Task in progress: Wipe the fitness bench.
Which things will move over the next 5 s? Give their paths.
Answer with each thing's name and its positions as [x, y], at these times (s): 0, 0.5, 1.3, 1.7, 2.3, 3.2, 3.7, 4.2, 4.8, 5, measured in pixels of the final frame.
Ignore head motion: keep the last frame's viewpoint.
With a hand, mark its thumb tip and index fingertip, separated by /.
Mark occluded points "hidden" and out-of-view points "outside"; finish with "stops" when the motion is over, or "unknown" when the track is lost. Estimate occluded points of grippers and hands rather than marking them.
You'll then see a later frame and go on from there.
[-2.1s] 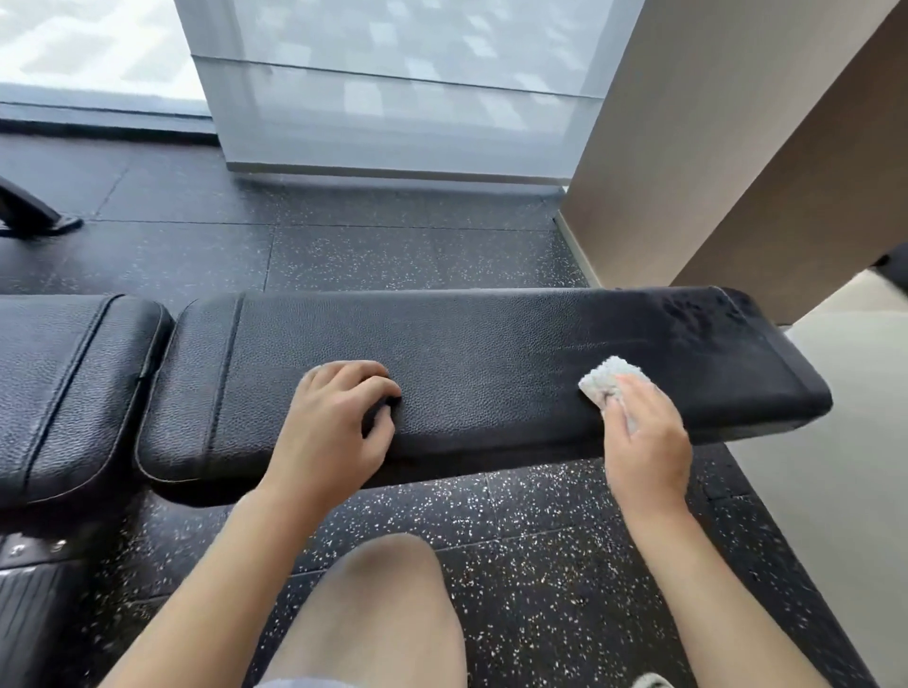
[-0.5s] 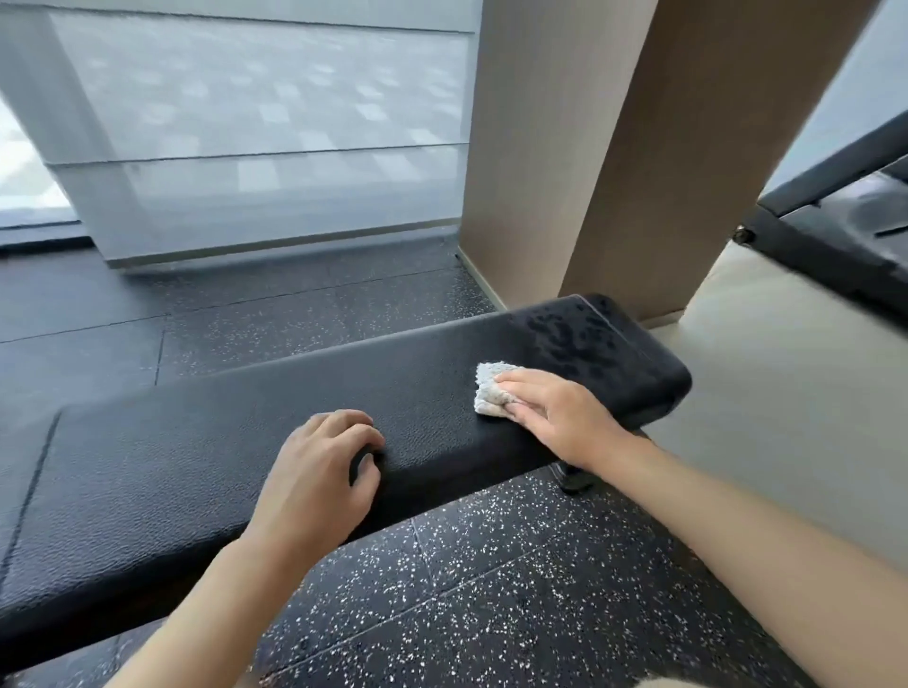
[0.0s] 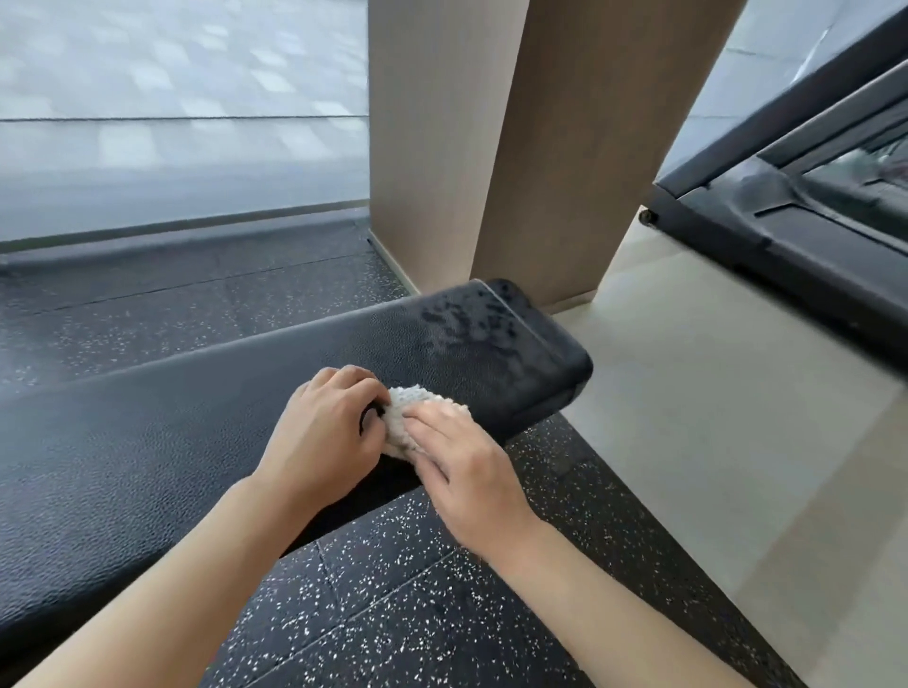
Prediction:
small white towel: [411, 417] [390, 298] [398, 291] [430, 398] [437, 403] [529, 365] [502, 375] [457, 299] [471, 298] [457, 283]
left hand: [367, 421]/[382, 411] [371, 424]/[378, 404] [372, 424]/[377, 407] [373, 425]/[378, 408] [373, 422]/[381, 405] [380, 423]/[387, 408] [448, 406]/[453, 388] stops
right hand: [415, 445]/[403, 417] [403, 300]/[399, 299] [411, 294]/[408, 292] [443, 420]/[434, 392] [449, 422]/[442, 396] [539, 378]/[535, 357] [519, 388]/[508, 368] [469, 307]/[461, 296] [484, 305]/[478, 303] [473, 291]/[468, 300]

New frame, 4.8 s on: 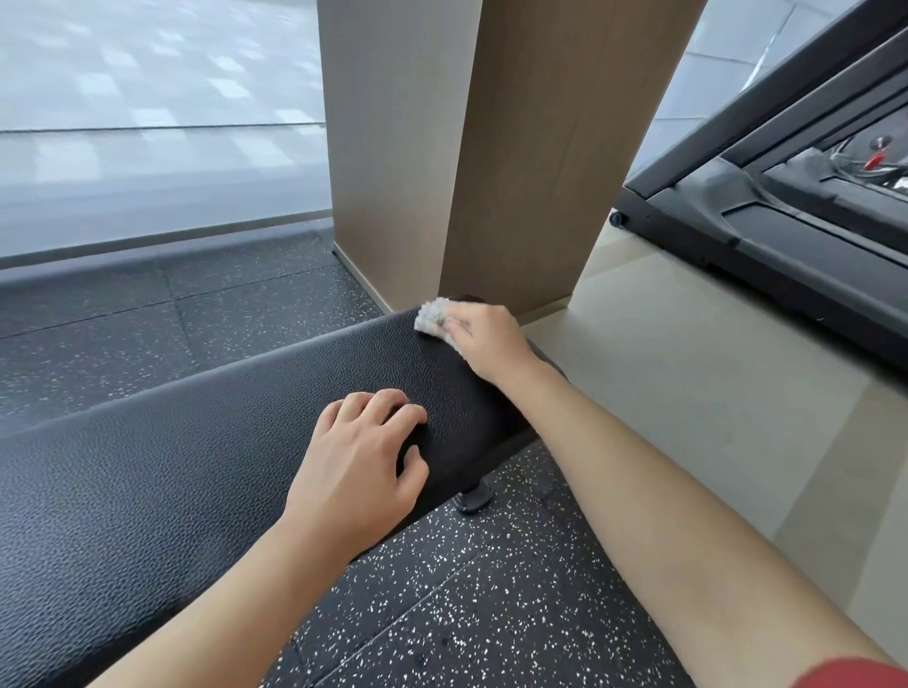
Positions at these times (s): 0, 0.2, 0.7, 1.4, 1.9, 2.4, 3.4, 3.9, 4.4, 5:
small white towel: [436, 319] [419, 304] [467, 398] [518, 363] [475, 321] [454, 296] [449, 290] [521, 353] [440, 338] [330, 455]
left hand: [409, 450]/[414, 426] [409, 450]/[414, 425] [410, 450]/[418, 429] [453, 401]/[455, 381] [453, 404]/[456, 381] [455, 407]/[457, 381] [456, 407]/[455, 379] [453, 408]/[453, 379] [417, 437]/[424, 409] [223, 536]/[241, 505]
right hand: [449, 327]/[444, 325] [437, 312]/[433, 322] [471, 410]/[468, 389] [518, 374]/[517, 364] [478, 329]/[477, 322] [454, 298]/[454, 296] [446, 291]/[446, 292] [522, 362]/[522, 358] [451, 347]/[450, 347] [335, 472]/[333, 461]

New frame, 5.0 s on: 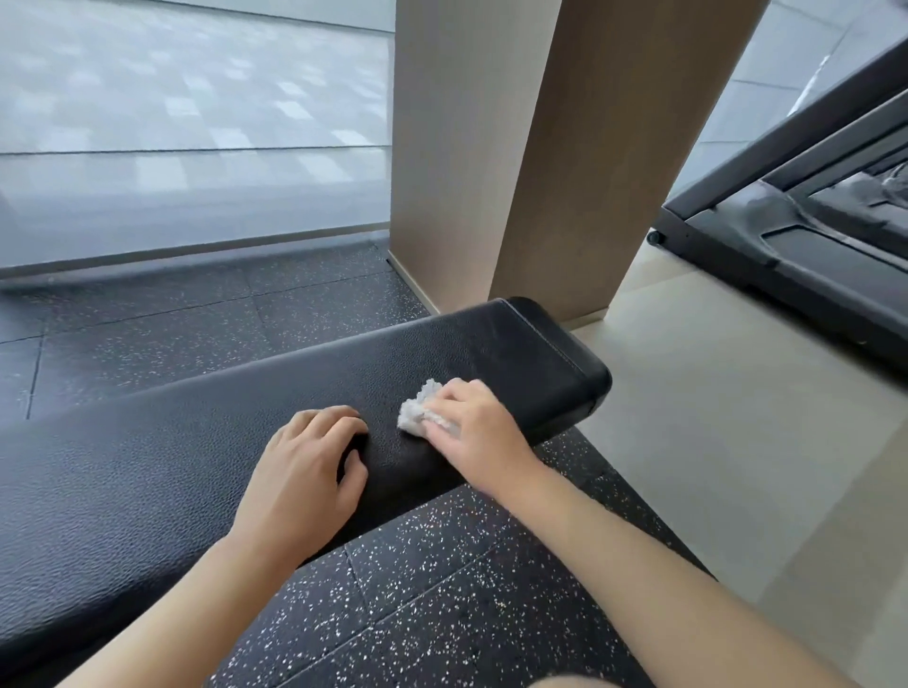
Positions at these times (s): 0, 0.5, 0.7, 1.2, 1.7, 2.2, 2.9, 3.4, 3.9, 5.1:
small white towel: [423, 410] [392, 412] [426, 425] [390, 438] [488, 335] [459, 418] [356, 467] [185, 460] [455, 391] [307, 384]
left hand: [351, 458]/[359, 440] [350, 460]/[354, 435] [351, 456]/[351, 437] [353, 457]/[353, 436] [352, 455]/[351, 437] [344, 456]/[346, 444] [216, 558]/[232, 522] [125, 586]/[126, 549] [261, 545]/[268, 514] [167, 549]/[170, 522]
right hand: [427, 422]/[425, 415] [405, 416]/[402, 411] [433, 438]/[434, 435] [399, 445]/[394, 442] [498, 341]/[499, 346] [464, 433]/[453, 421] [367, 482]/[352, 465] [191, 471]/[183, 460] [452, 399]/[456, 394] [310, 392]/[312, 393]

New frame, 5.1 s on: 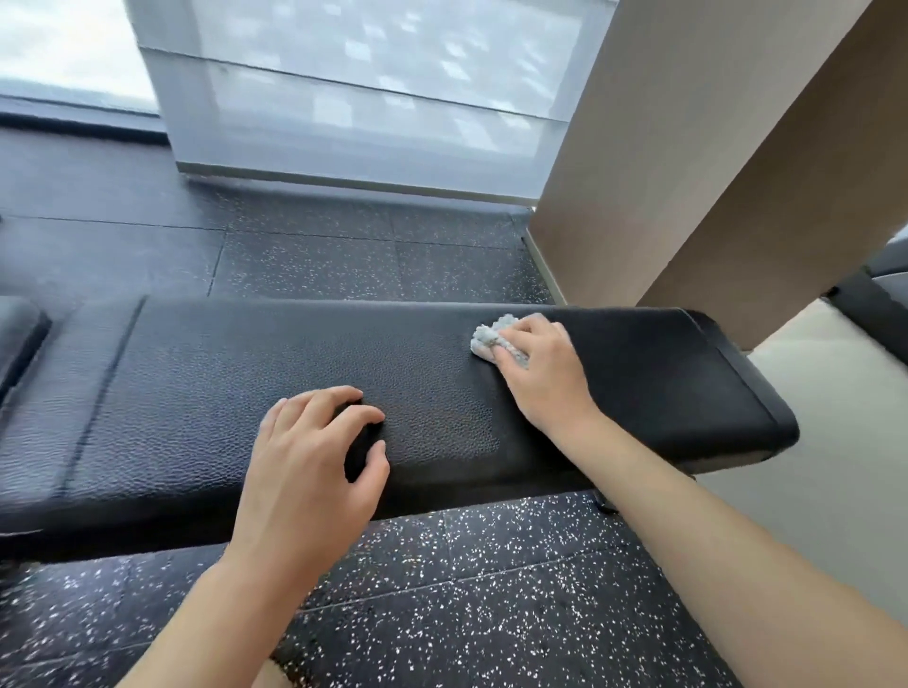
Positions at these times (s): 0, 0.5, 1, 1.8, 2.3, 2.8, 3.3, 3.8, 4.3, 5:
small white towel: [495, 339] [169, 350] [272, 459] [344, 387] [52, 335] [199, 416] [475, 350] [671, 219] hidden hidden
left hand: [377, 450]/[375, 427] [114, 476]/[120, 450] [200, 467]/[218, 445] [168, 467]/[180, 445] [35, 534]/[48, 496] [109, 479]/[125, 453] [389, 404]/[392, 389] [497, 226]/[495, 216] unknown
right hand: [497, 347]/[495, 350] [178, 362]/[179, 362] [288, 477]/[271, 457] [347, 405]/[340, 395] [46, 333]/[59, 333] [211, 437]/[194, 421] [483, 370]/[483, 354] [679, 240]/[681, 221] unknown

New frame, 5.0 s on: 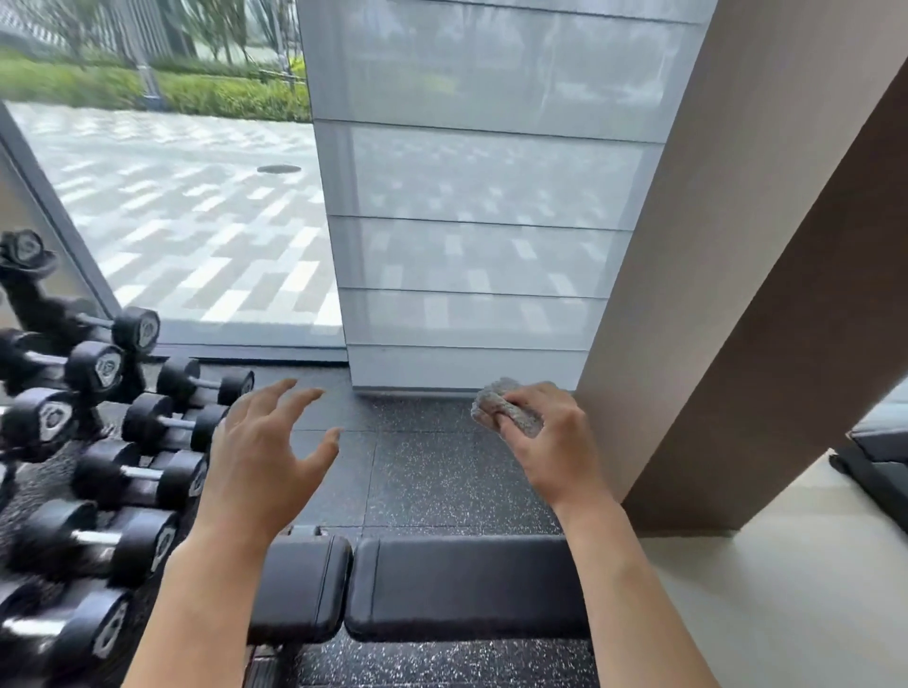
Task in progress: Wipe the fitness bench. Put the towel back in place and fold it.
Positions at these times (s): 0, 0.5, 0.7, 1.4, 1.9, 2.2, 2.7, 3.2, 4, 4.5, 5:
small white towel: [501, 406] [495, 363] [494, 353] [422, 381] [318, 439] [155, 566] outside hidden hidden hidden hidden
left hand: [334, 434]/[319, 392] [352, 406]/[329, 370] [372, 397]/[344, 371] [317, 480]/[272, 464] [204, 576]/[153, 552] outside outside unknown
right hand: [496, 420]/[503, 401] [494, 376]/[498, 359] [495, 365]/[497, 349] [425, 391]/[423, 378] [328, 457]/[328, 434] [169, 582]/[170, 554] outside unknown

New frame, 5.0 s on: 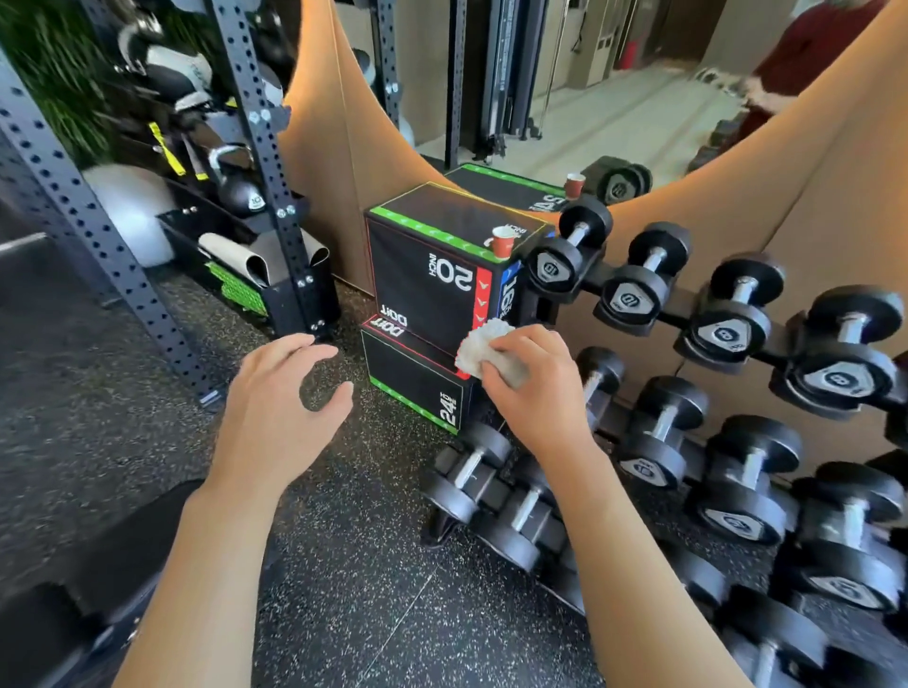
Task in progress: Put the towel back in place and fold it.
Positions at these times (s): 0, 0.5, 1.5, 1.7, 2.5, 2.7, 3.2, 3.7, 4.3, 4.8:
small white towel: [487, 352] [382, 316] [420, 232] [424, 221] [362, 180] [363, 177] [402, 159] [433, 168] [432, 185] [430, 213]
left hand: [347, 384]/[338, 350] [253, 344]/[248, 316] [336, 236]/[331, 221] [344, 221]/[340, 206] [292, 179]/[294, 168] [295, 179]/[298, 169] [340, 154]/[343, 145] [380, 156]/[383, 147] [398, 167]/[404, 161] [412, 190]/[419, 191]
right hand: [491, 365]/[495, 350] [387, 328]/[391, 315] [422, 239]/[424, 232] [428, 227]/[429, 220] [363, 186]/[366, 180] [363, 184]/[367, 178] [401, 163]/[405, 159] [433, 172]/[435, 168] [431, 187]/[434, 185] [434, 208]/[440, 210]

